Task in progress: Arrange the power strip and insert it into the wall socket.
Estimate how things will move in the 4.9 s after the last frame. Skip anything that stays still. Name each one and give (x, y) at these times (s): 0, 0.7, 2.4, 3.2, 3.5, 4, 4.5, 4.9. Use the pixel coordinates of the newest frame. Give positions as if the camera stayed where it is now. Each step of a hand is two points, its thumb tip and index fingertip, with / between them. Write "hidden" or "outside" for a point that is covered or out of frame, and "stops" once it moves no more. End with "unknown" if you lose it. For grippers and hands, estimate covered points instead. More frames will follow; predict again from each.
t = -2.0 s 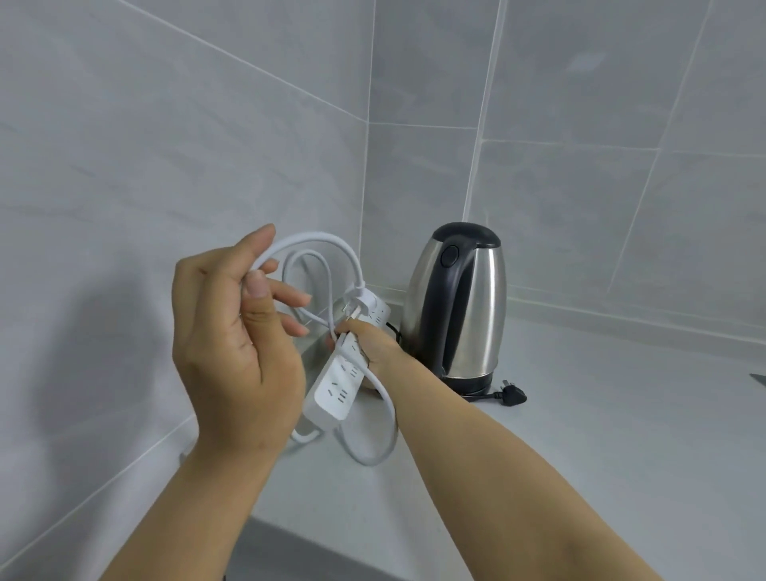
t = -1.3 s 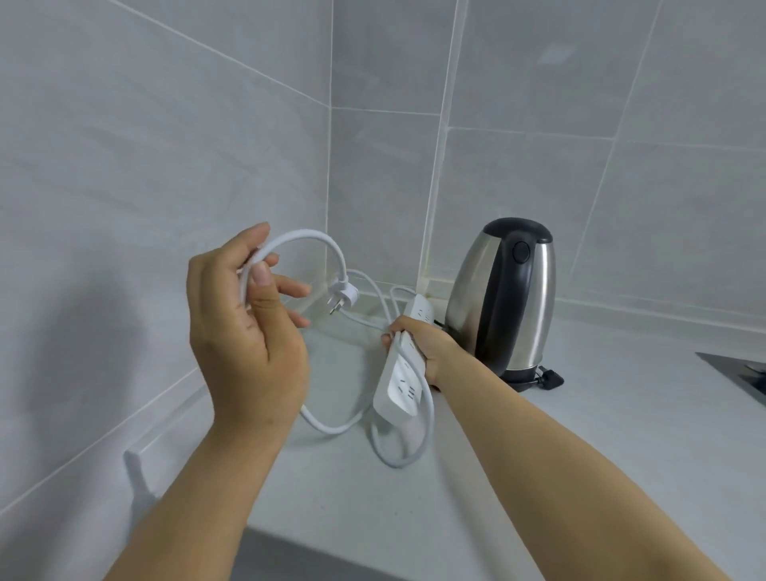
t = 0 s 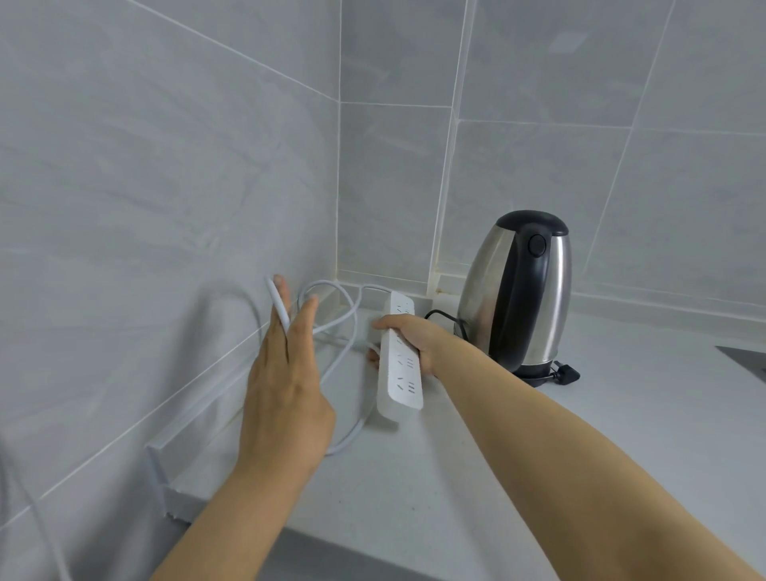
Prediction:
white power strip: (400, 357) (385, 390) (360, 331) stops
white power strip plug with cord: (280, 307) (304, 276) (331, 303) (504, 121) (485, 122) (406, 69) outside outside
left hand: (295, 389)/(314, 299) (293, 308)/(327, 272) (396, 338)/(410, 311) (380, 345)/(361, 362) (380, 347)/(362, 366) (383, 332)/(361, 332) (302, 176)/(317, 205) (276, 117)/(299, 160)
right hand: (371, 336)/(382, 335) (380, 355)/(406, 333) (345, 292)/(341, 309) (482, 166)/(510, 117) (474, 143)/(477, 122) (408, 98)/(413, 56) outside outside

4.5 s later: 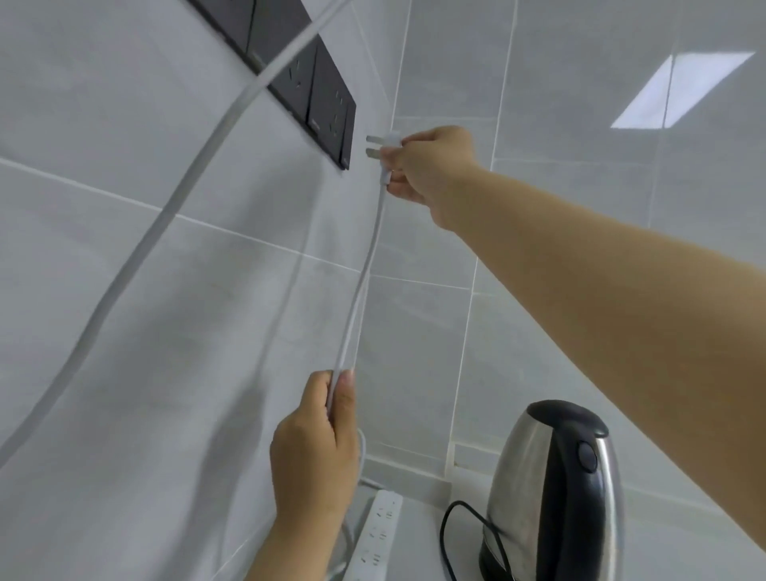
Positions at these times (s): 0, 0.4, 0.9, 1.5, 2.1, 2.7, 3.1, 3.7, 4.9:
white power strip plug with cord: (390, 147) (360, 120) (345, 129) (336, 124) (333, 124) (340, 125) (342, 132) hidden hidden
left hand: (346, 374)/(352, 396) (328, 316)/(338, 347) (302, 325)/(324, 342) (298, 321)/(319, 334) (287, 321)/(311, 333) (300, 334)/(309, 338) (311, 381)/(327, 386) (333, 509)/(337, 523) (358, 562)/(361, 553)
right hand: (383, 157)/(396, 154) (356, 127)/(372, 129) (343, 133)/(354, 144) (333, 124)/(345, 141) (327, 131)/(340, 132) (326, 162)/(337, 151) (314, 242)/(321, 244) (309, 398)/(316, 385) outside

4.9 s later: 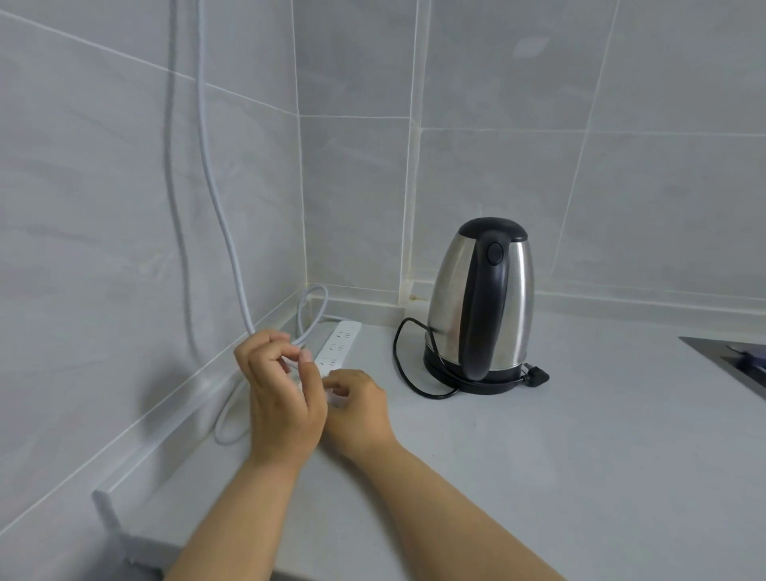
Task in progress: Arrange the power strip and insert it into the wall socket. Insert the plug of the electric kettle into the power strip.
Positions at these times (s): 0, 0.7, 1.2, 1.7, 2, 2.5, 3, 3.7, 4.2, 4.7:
black kettle plug with cord: (536, 376) (536, 376) (536, 376) (541, 366) (543, 360) (549, 348) (480, 338) (455, 341) (363, 361) (329, 359)
left hand: (299, 354)/(296, 344) (414, 376)/(417, 356) (445, 378)/(452, 345) (465, 369)/(464, 364) (469, 363)/(460, 358) (458, 361)/(472, 337) (481, 335)/(483, 314) (402, 333)/(402, 316) (290, 360)/(293, 346) (314, 414)/(300, 365)
right hand: (305, 400)/(311, 393) (449, 386)/(444, 355) (511, 385)/(507, 349) (520, 369)/(508, 367) (527, 361)/(517, 373) (528, 365)/(559, 348) (487, 376)/(492, 315) (466, 355)/(469, 319) (377, 369)/(371, 344) (341, 364)/(333, 353)

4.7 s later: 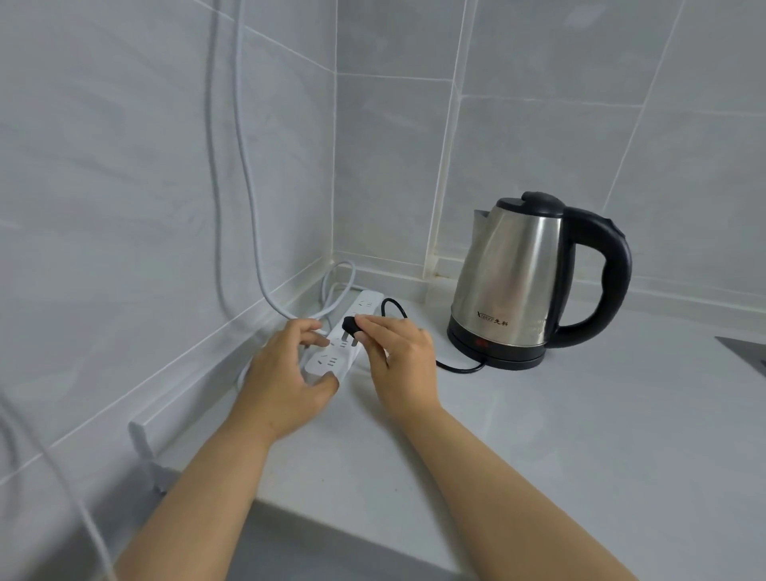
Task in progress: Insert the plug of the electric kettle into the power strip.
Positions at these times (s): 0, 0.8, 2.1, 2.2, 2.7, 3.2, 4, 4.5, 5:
black kettle plug with cord: (351, 325) (333, 324) (329, 343) (331, 342) (327, 340) (324, 344) (320, 353) stops
left hand: (334, 374)/(323, 326) (329, 332)/(327, 320) (311, 323)/(324, 304) (311, 324)/(322, 305) (307, 326)/(311, 304) (310, 325)/(309, 314) (307, 339)/(315, 335) (308, 335)/(306, 325) (343, 347)/(342, 348)
right hand: (363, 329)/(356, 318) (345, 321)/(343, 318) (338, 348)/(324, 328) (342, 346)/(330, 329) (337, 341)/(329, 328) (336, 344)/(322, 328) (341, 358)/(317, 339) (350, 359)/(340, 335) (393, 352)/(381, 347)

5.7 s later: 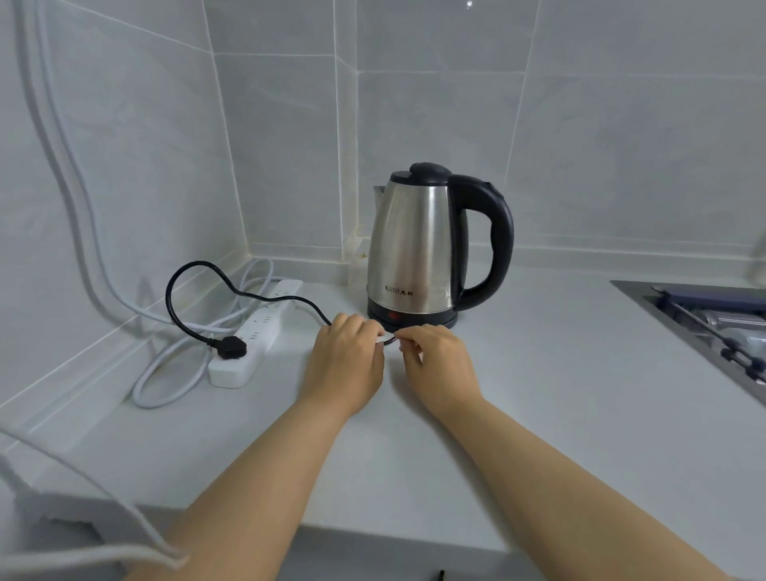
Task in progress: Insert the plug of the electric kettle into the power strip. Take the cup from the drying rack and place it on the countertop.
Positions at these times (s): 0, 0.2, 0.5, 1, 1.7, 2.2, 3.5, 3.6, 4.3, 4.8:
steel electric kettle: (418, 249) (418, 249) (420, 248) (415, 254) (393, 260) (391, 259) (343, 260) (342, 260) (340, 278) (340, 278)
left hand: (375, 347)/(377, 342) (398, 341)/(396, 341) (393, 332)/(399, 322) (360, 347)/(382, 323) (311, 337)/(320, 315) (348, 279)/(343, 273) (315, 263)/(291, 242) (311, 268)/(271, 246) (424, 329)/(434, 315) (526, 347)/(531, 344)
right hand: (407, 341)/(396, 336) (422, 329)/(412, 319) (450, 306)/(473, 283) (468, 283)/(500, 266) (424, 296)/(416, 300) (423, 270)/(424, 281) (359, 297)/(398, 277) (360, 296)/(410, 272) (468, 316)/(468, 297) (562, 328)/(545, 327)

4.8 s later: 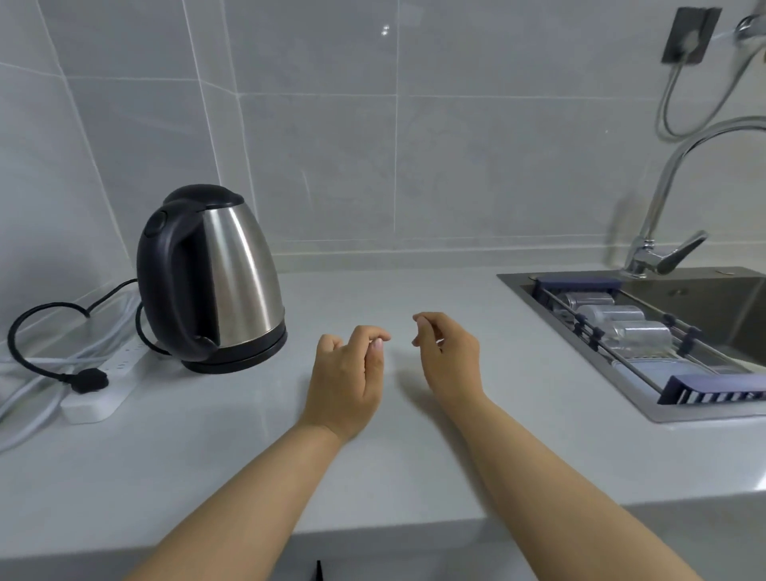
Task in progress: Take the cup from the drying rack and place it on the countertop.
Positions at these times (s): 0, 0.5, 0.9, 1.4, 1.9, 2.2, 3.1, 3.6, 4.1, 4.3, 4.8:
clear plastic cup: (638, 337) (638, 337) (635, 336) (631, 336) (628, 336) (627, 330) (525, 287) (498, 289) (461, 289) (447, 291) (390, 302)
left hand: (376, 341)/(388, 338) (471, 336)/(481, 337) (521, 321)/(528, 323) (514, 309)/(525, 312) (515, 308)/(526, 311) (515, 308)/(527, 312) (527, 314)/(490, 276) (521, 306)/(480, 278) (481, 304)/(441, 278) (463, 310)/(425, 279) (404, 329)/(359, 277)
right hand: (424, 321)/(412, 322) (585, 304)/(571, 306) (619, 296)/(610, 298) (628, 318)/(634, 310) (632, 327)/(636, 321) (635, 316)/(641, 315) (547, 270)/(546, 274) (516, 267)/(525, 256) (458, 302)/(491, 265) (440, 308)/(480, 268) (381, 318)/(425, 274)

